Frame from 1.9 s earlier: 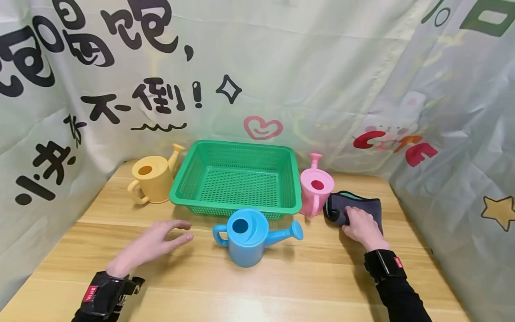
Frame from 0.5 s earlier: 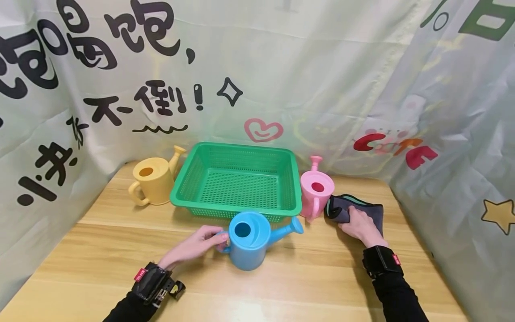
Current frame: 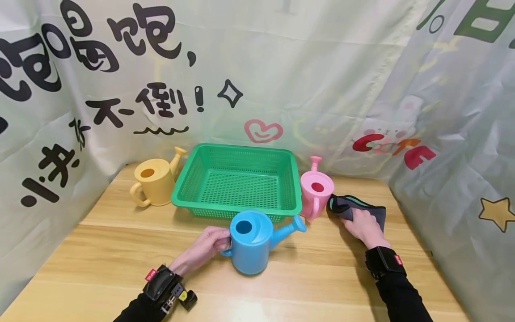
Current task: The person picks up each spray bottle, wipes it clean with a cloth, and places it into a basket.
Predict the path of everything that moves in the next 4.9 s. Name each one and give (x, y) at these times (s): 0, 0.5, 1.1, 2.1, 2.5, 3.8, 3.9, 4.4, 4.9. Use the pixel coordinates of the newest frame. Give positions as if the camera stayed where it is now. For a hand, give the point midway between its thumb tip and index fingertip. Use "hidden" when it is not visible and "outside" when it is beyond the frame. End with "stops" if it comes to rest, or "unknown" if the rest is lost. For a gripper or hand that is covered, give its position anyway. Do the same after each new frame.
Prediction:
blue watering can: (252, 242) (252, 228) (253, 217) (261, 190) (264, 193) (255, 201) (247, 192) (239, 192) (242, 180)
dark gray folded cloth: (357, 211) (365, 208) (365, 207) (343, 195) (315, 191) (290, 191) (284, 193) (276, 197) (273, 199)
left hand: (225, 240) (223, 231) (223, 218) (228, 201) (232, 200) (240, 206) (240, 206) (231, 200) (226, 199)
right hand: (351, 216) (372, 209) (382, 200) (362, 186) (328, 186) (279, 198) (274, 203) (271, 211) (271, 219)

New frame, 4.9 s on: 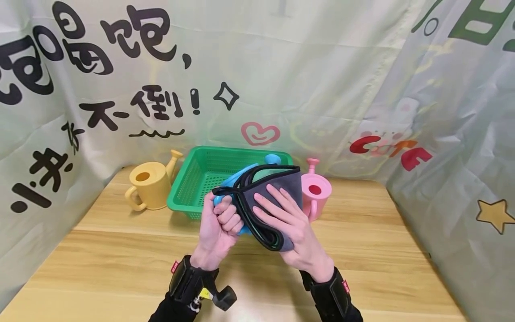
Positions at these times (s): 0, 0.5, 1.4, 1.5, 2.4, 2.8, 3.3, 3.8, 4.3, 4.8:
blue watering can: (238, 183) (247, 206) (252, 207) (250, 207) (238, 195) (236, 191) (234, 195) (253, 206) (255, 202) (240, 196)
dark gray folded cloth: (270, 203) (273, 198) (281, 195) (278, 196) (270, 204) (268, 205) (271, 202) (277, 198) (286, 196) (274, 202)
left hand: (222, 203) (229, 206) (231, 207) (230, 206) (212, 200) (218, 201) (229, 206) (234, 209) (226, 207) (217, 204)
right hand: (268, 223) (271, 211) (276, 208) (275, 212) (272, 227) (266, 224) (267, 217) (274, 210) (284, 202) (275, 220)

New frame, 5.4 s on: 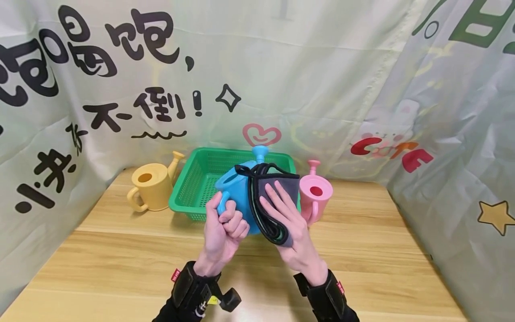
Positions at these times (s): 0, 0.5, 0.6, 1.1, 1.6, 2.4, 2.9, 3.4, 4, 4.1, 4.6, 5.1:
blue watering can: (241, 199) (254, 201) (257, 202) (260, 202) (252, 203) (247, 204) (259, 203) (254, 205) (247, 204) (250, 203) (260, 204) (252, 206)
dark gray folded cloth: (274, 200) (284, 198) (289, 197) (297, 202) (281, 197) (276, 202) (292, 198) (283, 198) (279, 201) (279, 198) (292, 197) (282, 199)
left hand: (224, 209) (235, 215) (237, 216) (244, 221) (232, 213) (228, 208) (233, 213) stops
right hand: (270, 214) (285, 201) (289, 202) (297, 200) (278, 209) (275, 216) (290, 200) (280, 209) (276, 214) (277, 210) (291, 199) (280, 214)

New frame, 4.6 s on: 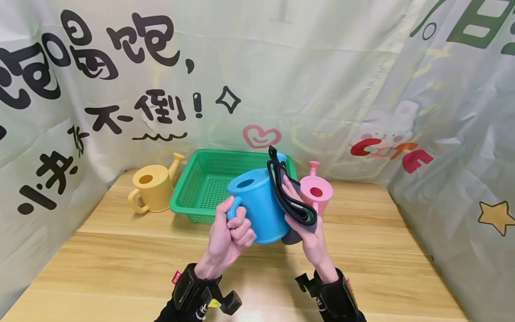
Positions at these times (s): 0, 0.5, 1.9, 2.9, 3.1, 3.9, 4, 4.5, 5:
blue watering can: (259, 205) (252, 206) (248, 206) (256, 206) (259, 206) (251, 206) (250, 206) (247, 200) (242, 197)
dark gray folded cloth: (291, 198) (281, 199) (279, 203) (285, 198) (289, 199) (281, 201) (280, 201) (280, 199) (276, 202)
left hand: (234, 214) (232, 212) (230, 213) (235, 215) (236, 217) (233, 215) (232, 215) (224, 212) (219, 210)
right hand: (290, 200) (279, 214) (277, 220) (284, 206) (290, 201) (279, 214) (277, 214) (278, 211) (275, 216)

